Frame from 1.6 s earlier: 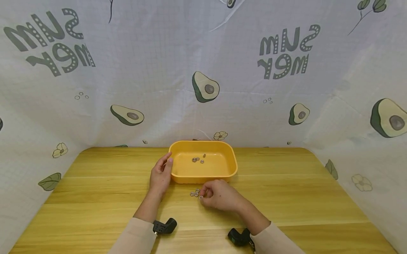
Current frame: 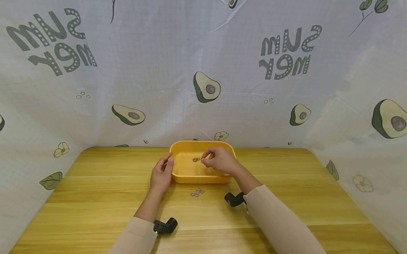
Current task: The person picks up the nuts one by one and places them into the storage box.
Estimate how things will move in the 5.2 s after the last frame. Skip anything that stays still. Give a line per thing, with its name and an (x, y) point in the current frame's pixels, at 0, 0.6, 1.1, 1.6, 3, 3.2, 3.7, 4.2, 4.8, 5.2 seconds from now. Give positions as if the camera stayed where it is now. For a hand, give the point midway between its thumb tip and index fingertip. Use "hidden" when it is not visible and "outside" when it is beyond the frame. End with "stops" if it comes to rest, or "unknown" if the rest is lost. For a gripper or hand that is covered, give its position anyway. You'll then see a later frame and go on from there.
small silver hex nut: (202, 159) (195, 161) stops
right hand: (209, 163) (203, 163) (201, 162) (201, 161) (205, 193) (206, 196) (210, 198) (211, 199) (210, 197) (211, 190)

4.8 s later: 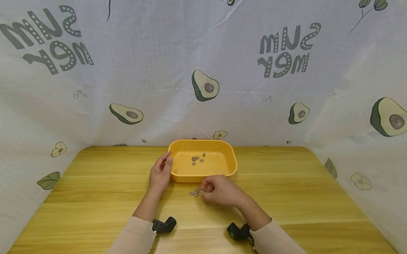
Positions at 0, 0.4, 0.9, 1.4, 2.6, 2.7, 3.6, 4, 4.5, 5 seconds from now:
small silver hex nut: (202, 192) (203, 185) (208, 171) (204, 156) (206, 162) stops
right hand: (209, 196) (210, 189) (215, 175) (210, 158) (212, 156) (211, 156) (204, 170) (201, 187) (205, 199) (202, 199)

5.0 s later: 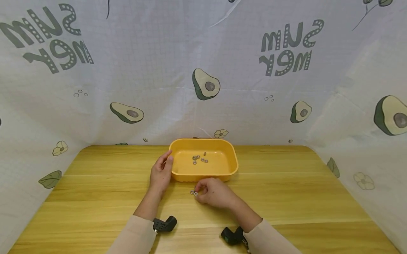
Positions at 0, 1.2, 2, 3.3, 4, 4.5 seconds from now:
small silver hex nut: (196, 193) (198, 185) (202, 161) (198, 170) stops
right hand: (203, 199) (205, 190) (209, 164) (203, 163) (199, 175) (197, 192)

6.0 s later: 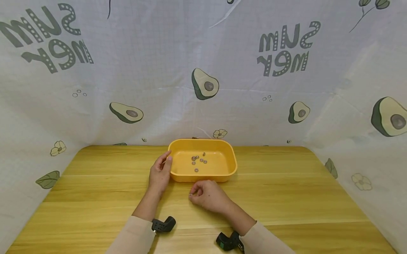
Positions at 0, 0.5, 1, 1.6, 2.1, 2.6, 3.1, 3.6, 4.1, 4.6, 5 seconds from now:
small silver hex nut: (190, 195) (188, 193) (198, 179) (202, 161) (202, 158) (202, 159) (206, 170) stops
right hand: (197, 199) (195, 198) (204, 183) (210, 164) (209, 161) (209, 161) (209, 160) (210, 157) (209, 166) (204, 188) (203, 193)

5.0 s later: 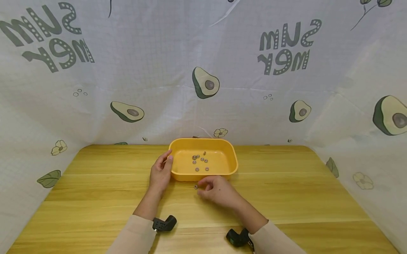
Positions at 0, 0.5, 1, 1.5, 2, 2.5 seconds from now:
small silver hex nut: (196, 186) (194, 189) (194, 192) (195, 186) (204, 166) (202, 159)
right hand: (204, 192) (201, 194) (199, 196) (202, 191) (211, 169) (210, 161)

